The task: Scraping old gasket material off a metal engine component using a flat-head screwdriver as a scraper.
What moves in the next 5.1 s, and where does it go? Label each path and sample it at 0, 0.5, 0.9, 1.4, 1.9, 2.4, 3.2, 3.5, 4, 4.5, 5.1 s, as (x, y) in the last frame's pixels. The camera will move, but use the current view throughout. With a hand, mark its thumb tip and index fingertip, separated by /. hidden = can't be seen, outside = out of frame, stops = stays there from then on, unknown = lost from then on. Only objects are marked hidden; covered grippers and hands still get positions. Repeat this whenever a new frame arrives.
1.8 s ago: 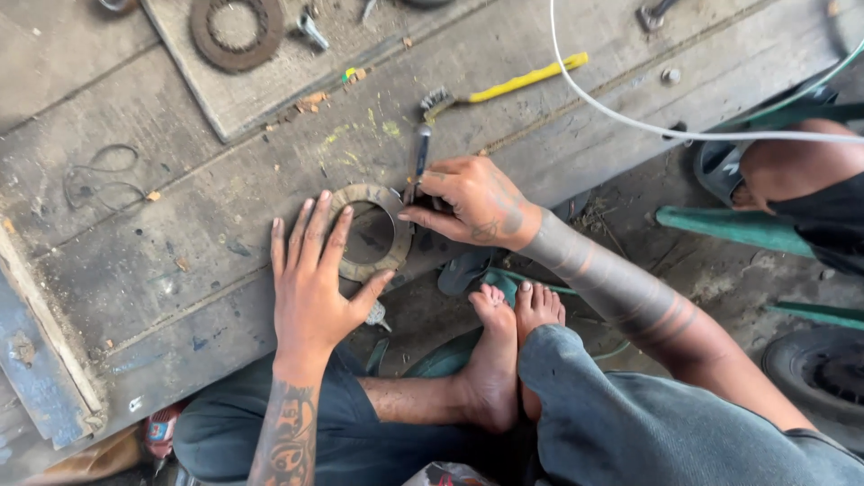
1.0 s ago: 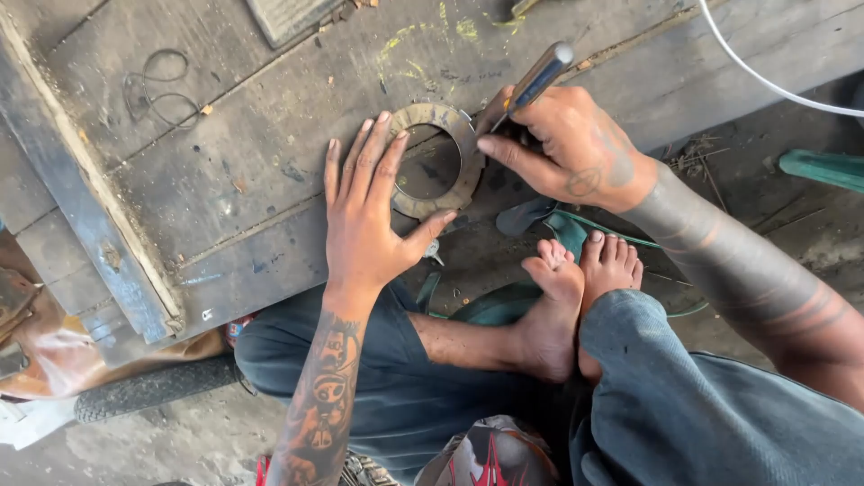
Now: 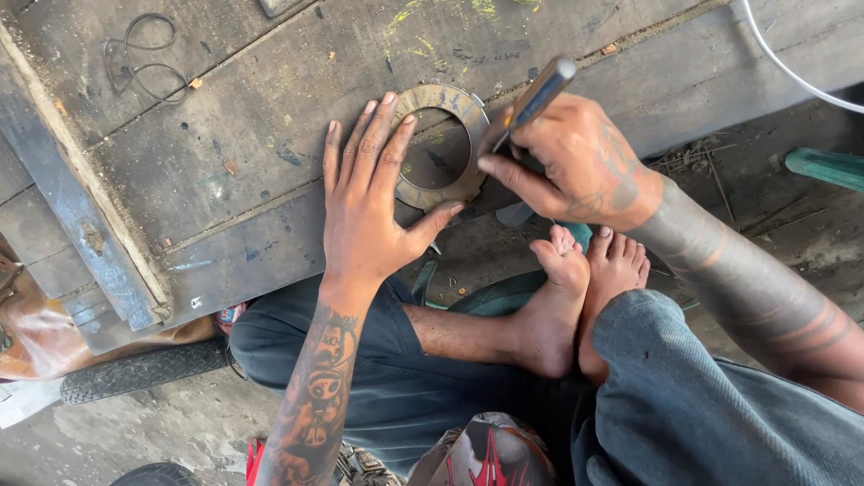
right hand: (483, 154)/(510, 160) (480, 154)/(492, 148) (481, 152)/(490, 142) (479, 148)/(489, 138) (479, 151)/(488, 141) (480, 151)/(490, 142) (478, 157)/(487, 149) (480, 152)/(491, 148) (478, 156)/(490, 155) stops

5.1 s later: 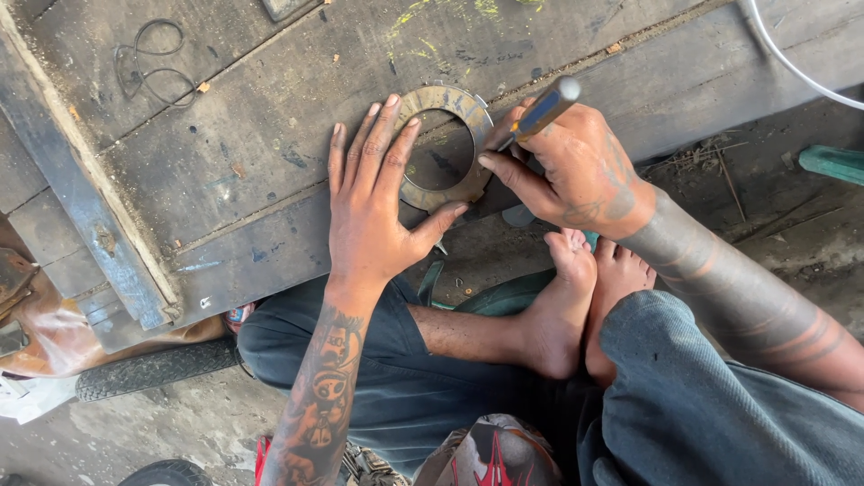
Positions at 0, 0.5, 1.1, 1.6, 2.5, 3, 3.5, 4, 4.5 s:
blue and amber handled screwdriver: (525, 127) (527, 130) (523, 152) (526, 146) (524, 145) (524, 146) (657, 52) (684, 26) (682, 25)
left hand: (466, 202)/(419, 119) (467, 200)/(420, 119) (466, 201)/(419, 118) (466, 201)/(418, 120) (465, 202)/(419, 120) (466, 201)/(419, 120) (466, 200)/(418, 118) (493, 235)/(477, 152) (500, 267)/(498, 172)
right hand: (484, 157)/(491, 156) (484, 156)/(493, 160) (482, 164)/(491, 164) (482, 161)/(494, 162) (481, 165)/(490, 164) (480, 162)/(490, 161) (566, 74)/(576, 68) (606, 53)/(613, 63) (597, 57)/(604, 71)

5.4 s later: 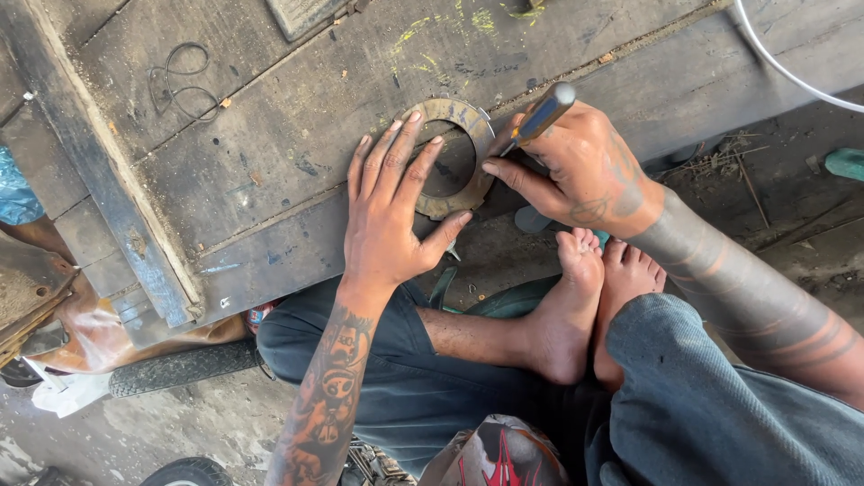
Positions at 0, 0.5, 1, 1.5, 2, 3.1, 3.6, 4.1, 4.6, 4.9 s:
blue and amber handled screwdriver: (525, 130) (528, 132) (527, 133) (525, 137) (523, 143) (521, 144) (521, 149) (522, 145) stops

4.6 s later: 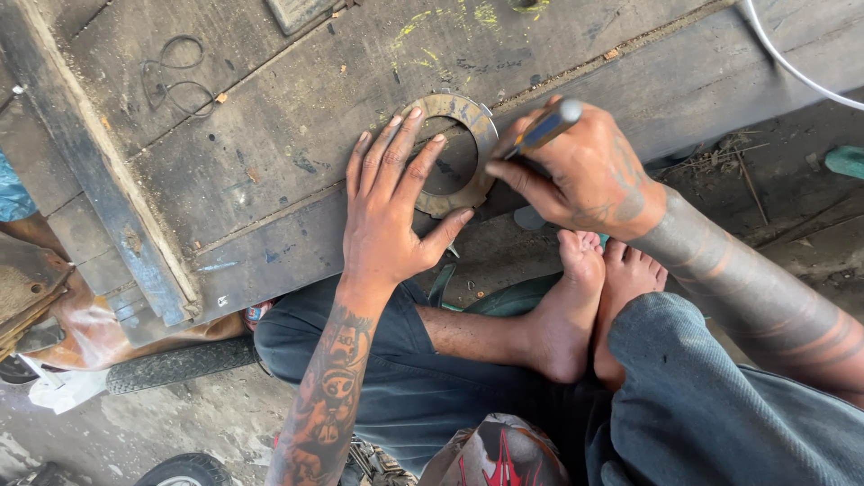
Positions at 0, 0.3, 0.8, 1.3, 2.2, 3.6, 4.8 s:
blue and amber handled screwdriver: (529, 138) (531, 138) (530, 147) (533, 138) (528, 147) (529, 145) (519, 164)
right hand: (491, 165)/(502, 160) (490, 162)/(502, 166) (489, 166)/(502, 169) (490, 160)/(501, 165) (487, 166)/(496, 167) (489, 166)/(497, 168) (478, 181)/(489, 178)

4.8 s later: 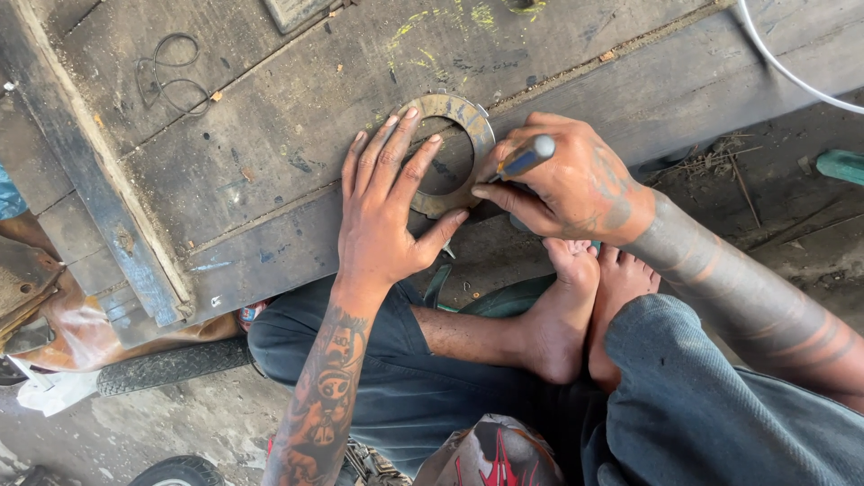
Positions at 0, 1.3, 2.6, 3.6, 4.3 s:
blue and amber handled screwdriver: (513, 165) (513, 160) (522, 139) (522, 143) (524, 148)

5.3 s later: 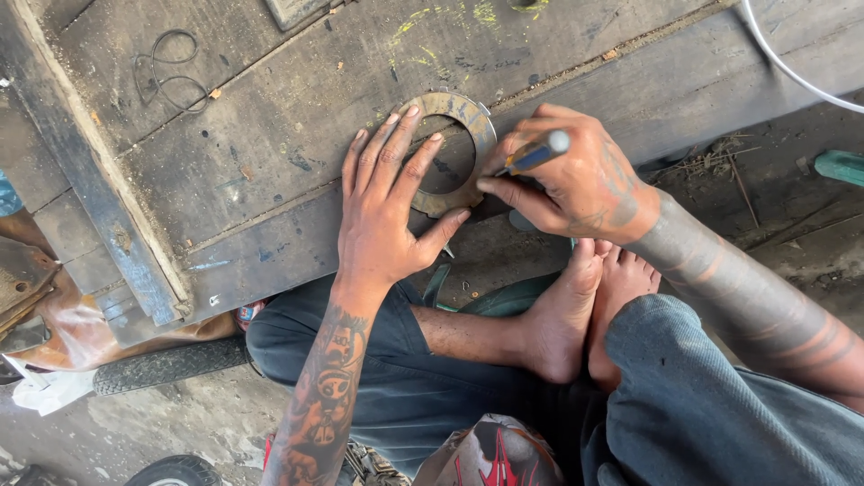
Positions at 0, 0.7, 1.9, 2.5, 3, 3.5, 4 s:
tan friction plate ring: (441, 154) (441, 156) (442, 152) (442, 151) (442, 151) (452, 165) (458, 181)
blue and amber handled screwdriver: (520, 161) (518, 159) (648, 49) (646, 48) (601, 79) (659, 113) (667, 92)
left hand: (468, 207)/(442, 135) (467, 208)/(442, 135) (489, 236)/(479, 160) (492, 273)/(493, 186) (449, 195)/(407, 118) (469, 203)/(425, 124) (451, 174)/(411, 145)
right hand: (478, 179)/(493, 176) (477, 177)/(488, 174) (568, 76)/(569, 79) (563, 80)/(564, 87) (526, 103)/(534, 105) (676, 52)/(660, 62) (689, 84)/(678, 6)

